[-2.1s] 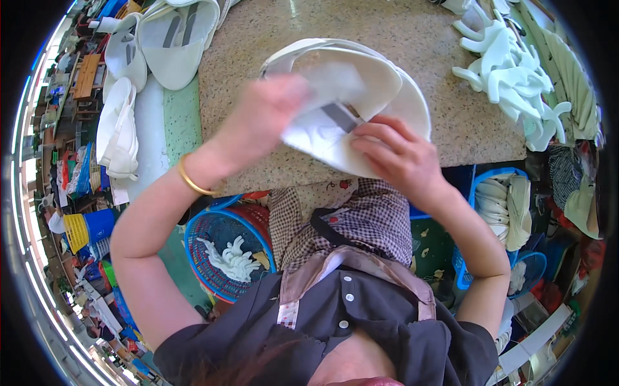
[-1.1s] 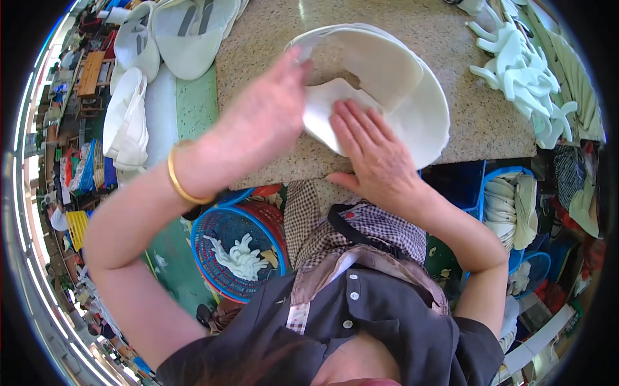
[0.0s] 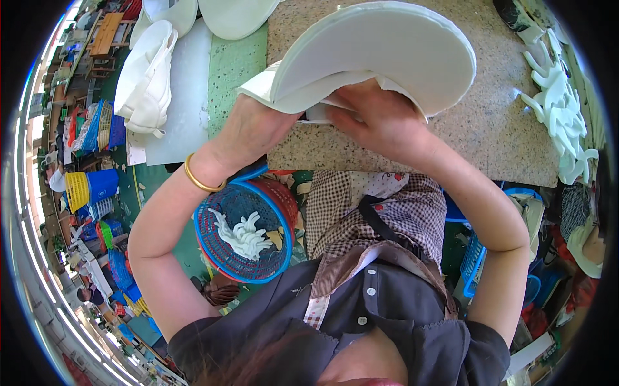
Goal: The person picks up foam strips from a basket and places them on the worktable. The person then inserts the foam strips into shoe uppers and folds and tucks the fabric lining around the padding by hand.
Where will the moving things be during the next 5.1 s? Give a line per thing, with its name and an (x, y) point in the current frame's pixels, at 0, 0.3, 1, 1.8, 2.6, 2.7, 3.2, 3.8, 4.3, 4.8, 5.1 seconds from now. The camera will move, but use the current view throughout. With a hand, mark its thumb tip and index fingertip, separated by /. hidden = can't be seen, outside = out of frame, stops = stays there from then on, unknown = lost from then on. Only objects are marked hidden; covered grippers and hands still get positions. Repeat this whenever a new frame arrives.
white shoe upper: (363, 63) (354, 84) (349, 133) outside outside stops
white shoe upper: (145, 75) (145, 75) (145, 75) (126, 85) (415, 82) (415, 82) (415, 82) (442, 107) (425, 131) (433, 131) (440, 129)
pale blue foam strip: hidden hidden hidden hidden hidden hidden hidden (359, 174) (405, 95) (409, 83) (416, 74)
left hand: (303, 113)/(313, 88) (306, 126)/(311, 90) (292, 154)/(312, 132) (142, 77)/(148, 51) (434, 0)/outside (511, 61)/(536, 36) (520, 121)/(541, 107) (404, 48)/(403, 33) (388, 86)/(403, 64) (399, 84)/(414, 54) (398, 83)/(419, 56)
right hand: (331, 121)/(321, 93) (339, 115)/(322, 91) (372, 168)/(337, 147) outside (551, 135)/(549, 115) (550, 127)/(546, 106) unknown

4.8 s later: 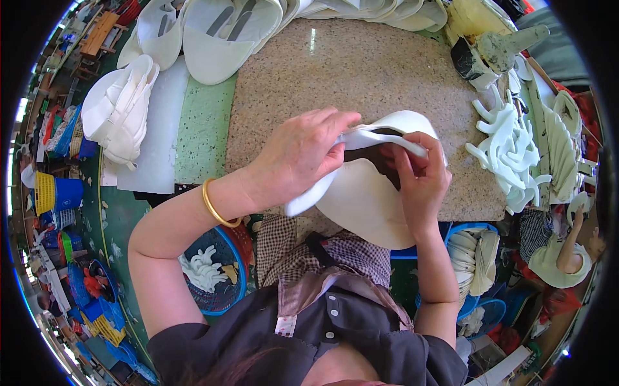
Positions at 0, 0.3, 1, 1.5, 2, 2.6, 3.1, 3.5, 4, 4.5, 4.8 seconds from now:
white shoe upper: (372, 183) (379, 181) (387, 177) (398, 175) (406, 179) (415, 197) (376, 186) (354, 200) (336, 211) (343, 222) (342, 224)
pale blue foam strip: (353, 142) (360, 134) (385, 154) (384, 155) (391, 155) (412, 126) (396, 108) (388, 169) (381, 201) (383, 182) (373, 175)
left hand: (342, 144)/(359, 117) (342, 143)/(364, 118) (377, 111)/(377, 103) (393, 118)/(406, 107) (396, 121)/(406, 115) (434, 101)/(440, 98) (383, 157)/(389, 115) (362, 145)/(376, 136) (360, 163)/(379, 148) (362, 180)/(380, 159) (364, 195)/(375, 166)
right hand: (393, 149)/(401, 134) (397, 141)/(402, 132) (407, 131)/(406, 116) (408, 139)/(415, 125) (412, 129)/(430, 116) (447, 128)/(459, 101) (412, 145)/(418, 126) (422, 170)/(420, 161) (407, 186)/(409, 180) (417, 181)/(415, 171) (413, 178)/(414, 168)

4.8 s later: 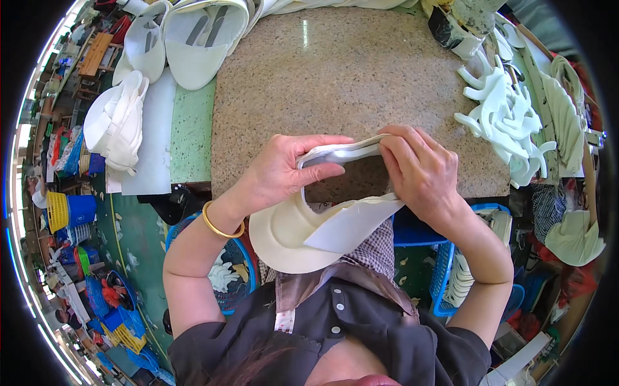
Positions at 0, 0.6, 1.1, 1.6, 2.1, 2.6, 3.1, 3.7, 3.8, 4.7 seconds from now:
white shoe upper: (324, 207) (356, 213) (480, 276) (422, 245) (400, 245) (391, 249) (389, 256) (408, 273) (430, 254) (405, 240)
left hand: (340, 175)/(349, 145) (348, 175)/(373, 151) (456, 290)/(486, 263) (420, 208)/(421, 208) (388, 253)/(398, 223) (400, 210)/(386, 216) (405, 216)/(390, 223) (442, 261)/(438, 250) (427, 269)/(436, 255) (394, 238)/(388, 229)
right hand: (393, 153)/(391, 142) (406, 198)/(408, 163) (489, 298)/(478, 242) (444, 255)/(426, 228) (415, 260)/(396, 242) (400, 268)/(379, 251) (403, 285)/(387, 253) (435, 271)/(416, 249) (439, 264)/(430, 242) (410, 261)/(395, 241)

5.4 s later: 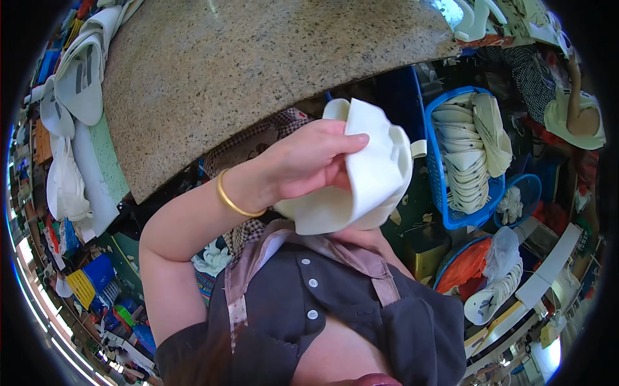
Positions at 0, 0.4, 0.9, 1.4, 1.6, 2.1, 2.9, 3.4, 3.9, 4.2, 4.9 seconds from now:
white shoe upper: (358, 174) (352, 180) (338, 171) (342, 186) (339, 181) (344, 177) (337, 173) (324, 178) (335, 171) (329, 181) (341, 153)
left hand: (368, 129)/(383, 137) (359, 180)/(363, 131) (341, 151)/(336, 137) (337, 182)/(340, 187) (329, 182)/(327, 183) (315, 196)/(324, 182) (320, 203)/(318, 181) (314, 222)/(318, 207) (333, 198)/(318, 191) (322, 213)/(318, 212) (326, 193)/(309, 176)
right hand: (343, 229)/(352, 169) (383, 183)/(363, 162) (377, 198)/(355, 165) (380, 204)/(354, 175) (380, 200)/(359, 178) (370, 198)/(349, 181) (352, 185)/(345, 172) (344, 176)/(336, 167) (347, 175)/(341, 166) (372, 168)/(346, 154) (358, 174)/(355, 146)

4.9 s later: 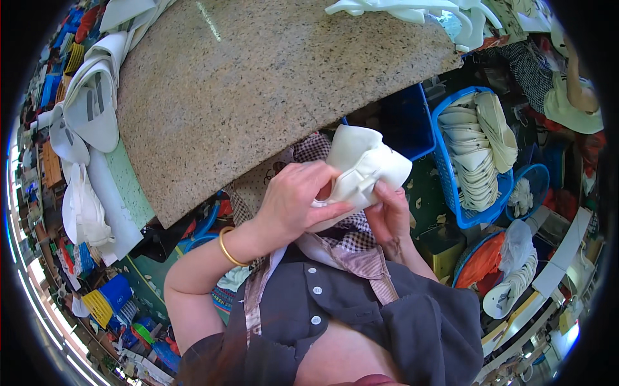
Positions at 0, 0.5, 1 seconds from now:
white shoe upper: (360, 172) (339, 199) (344, 174)
left hand: (350, 210)/(333, 196) (335, 230)/(332, 210) (332, 217)/(332, 194)
right hand: (377, 190)/(370, 163) (368, 179)/(346, 170) (352, 182)/(348, 166)

